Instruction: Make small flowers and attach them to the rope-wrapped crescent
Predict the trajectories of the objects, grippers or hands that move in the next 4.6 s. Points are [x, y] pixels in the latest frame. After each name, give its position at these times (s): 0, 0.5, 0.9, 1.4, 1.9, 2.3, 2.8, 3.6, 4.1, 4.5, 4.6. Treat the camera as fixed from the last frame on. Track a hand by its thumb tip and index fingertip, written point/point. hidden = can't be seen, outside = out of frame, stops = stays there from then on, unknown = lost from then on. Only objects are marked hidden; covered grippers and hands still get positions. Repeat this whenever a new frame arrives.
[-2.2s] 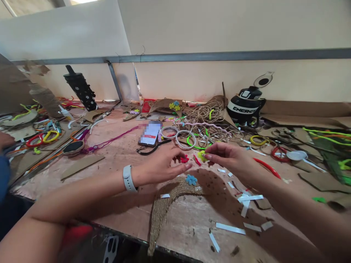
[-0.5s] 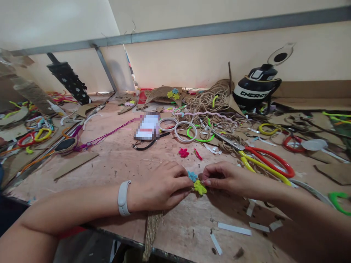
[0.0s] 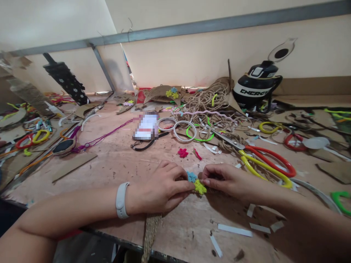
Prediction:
yellow pipe-cleaner flower: [200, 188] [203, 188] [208, 200] [199, 189] [209, 194] [200, 191] [200, 190] [200, 190] [202, 191] [202, 189] [202, 193]
left hand: [188, 194]/[196, 190] [192, 195]/[194, 179] [195, 202]/[197, 182] [203, 196]/[195, 200] [193, 198]/[197, 192] [189, 195]/[198, 191] [187, 196]/[198, 192] [190, 201]/[200, 193] [189, 204]/[201, 195] stops
right hand: [200, 182]/[207, 188] [202, 181]/[209, 188] [209, 192]/[214, 199] [201, 194]/[212, 204] [209, 193]/[220, 202] [201, 189]/[211, 196] [201, 186]/[209, 194] [202, 183]/[212, 187] [201, 183]/[210, 186] stops

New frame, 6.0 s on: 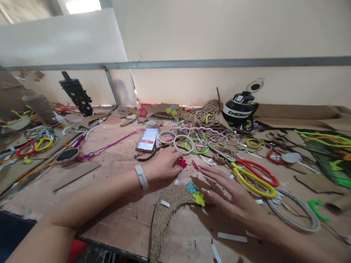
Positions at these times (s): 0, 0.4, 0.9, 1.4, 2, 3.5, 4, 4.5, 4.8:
white tape backing strip: [165, 204] [165, 204] [165, 204] [165, 203] hidden [169, 186] stops
left hand: [181, 167]/[182, 162] [181, 162]/[184, 160] [172, 182]/[180, 178] [167, 204]/[168, 195] [161, 193]/[161, 195] [177, 149]/[164, 157] [158, 120]/[145, 132] [154, 121]/[144, 131] [154, 119]/[145, 130]
right hand: [207, 189]/[199, 169] [214, 172]/[208, 165] [213, 176]/[207, 172] [212, 185]/[205, 177] [200, 207]/[189, 187] [237, 156]/[235, 155] [232, 156]/[229, 154] [178, 139]/[176, 140] [167, 140]/[166, 140]

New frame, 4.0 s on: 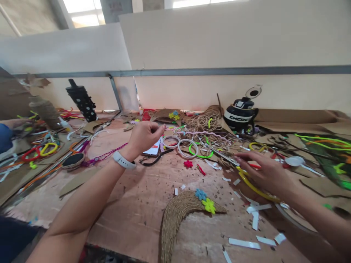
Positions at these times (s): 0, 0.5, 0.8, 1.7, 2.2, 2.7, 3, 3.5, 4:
thin white tape roll: [171, 142] [171, 142] [168, 141] [183, 126] [198, 124] [195, 135] [198, 138] [200, 137] [204, 137]
white tape roll: [188, 149] [188, 149] [188, 149] [188, 149] [190, 150] [187, 152] [186, 152] [198, 138] [205, 149]
left hand: [165, 126]/[152, 138] [160, 126]/[150, 136] [160, 125]/[152, 135] [178, 109]/[187, 122] [188, 158]/[190, 155] [186, 156]/[186, 155] [189, 161]/[189, 157] [199, 151]/[197, 151] [212, 162]/[209, 158]
right hand: [238, 161]/[234, 159] [183, 144]/[181, 145] [171, 145]/[170, 145] [194, 120]/[190, 121] [205, 120]/[205, 119] [199, 126]/[197, 125] [200, 125]/[199, 127] [209, 149]/[210, 138] [219, 152]/[223, 151]

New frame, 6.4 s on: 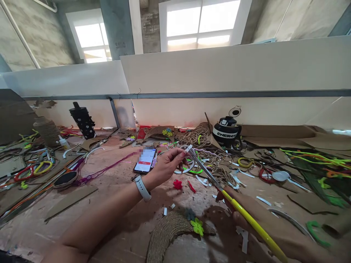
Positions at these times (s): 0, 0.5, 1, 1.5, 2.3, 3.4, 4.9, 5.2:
large red and yellow scissors: [233, 202] [232, 205] [233, 206] [234, 194] [226, 199] hidden [236, 191] [236, 191]
small piece of double-sided tape: [189, 148] [195, 154] [193, 154] [189, 158] [183, 165] [197, 156] [186, 217] [183, 214]
left hand: [188, 153]/[188, 157] [192, 158]/[190, 164] [191, 159]/[190, 166] [187, 159]/[185, 147] [185, 159]/[185, 164] [175, 145]/[199, 156] [183, 217]/[183, 219] [182, 214]/[182, 217]
right hand: [226, 210]/[219, 197] [222, 211]/[223, 208] [221, 203]/[225, 210] [226, 191]/[233, 195] [219, 197]/[228, 194] unknown

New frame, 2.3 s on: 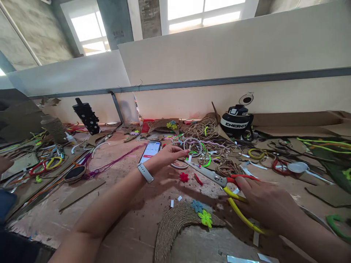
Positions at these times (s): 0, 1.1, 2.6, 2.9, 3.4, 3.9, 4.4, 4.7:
large red and yellow scissors: [236, 191] hidden [248, 183] stops
small piece of double-sided tape: [190, 158] [204, 149] [194, 211] [191, 208] [192, 218] stops
left hand: [191, 152]/[191, 158] [180, 138]/[207, 149] [191, 211]/[191, 212] [189, 208]/[189, 211] [190, 218]/[188, 224] [190, 214]/[188, 222] [190, 214]/[187, 220] [191, 215]/[189, 223]

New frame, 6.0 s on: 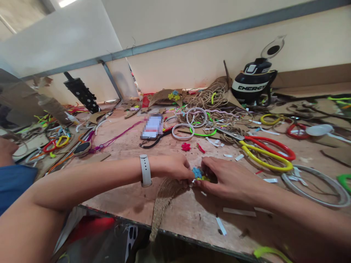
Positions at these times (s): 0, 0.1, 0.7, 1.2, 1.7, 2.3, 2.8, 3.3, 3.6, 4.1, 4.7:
yellow pipe-cleaner flower: [204, 179] [204, 179] [204, 179] [204, 179] [204, 179] [204, 179] [204, 179] [200, 181] [202, 175] [212, 152] [205, 139]
rope-wrapped crescent: [167, 190] [167, 190] [167, 190] [167, 190] [167, 190] [163, 193] [163, 194] [160, 194] [165, 188] [176, 173] [183, 165]
small piece of double-sided tape: [193, 181] hidden hidden hidden hidden [189, 180] [189, 180] [187, 181] [192, 177] [193, 163] [194, 146]
left hand: [195, 181]/[190, 185] [197, 182]/[190, 185] [191, 181]/[181, 186] [188, 167]/[175, 173] [181, 167]/[176, 169] [187, 185]/[179, 170] [182, 190]/[180, 170] [183, 194]/[179, 170] [189, 182]/[182, 162] [202, 154]/[200, 153] [198, 148]/[194, 143]
right hand: [198, 178]/[208, 177] [197, 176]/[207, 176] [196, 177]/[206, 176] [190, 176]/[203, 174] [185, 175]/[201, 172] [189, 182]/[201, 174] [188, 182]/[201, 174] [194, 187]/[204, 177] [196, 178]/[204, 170] [200, 149]/[199, 152] [195, 147]/[194, 147]

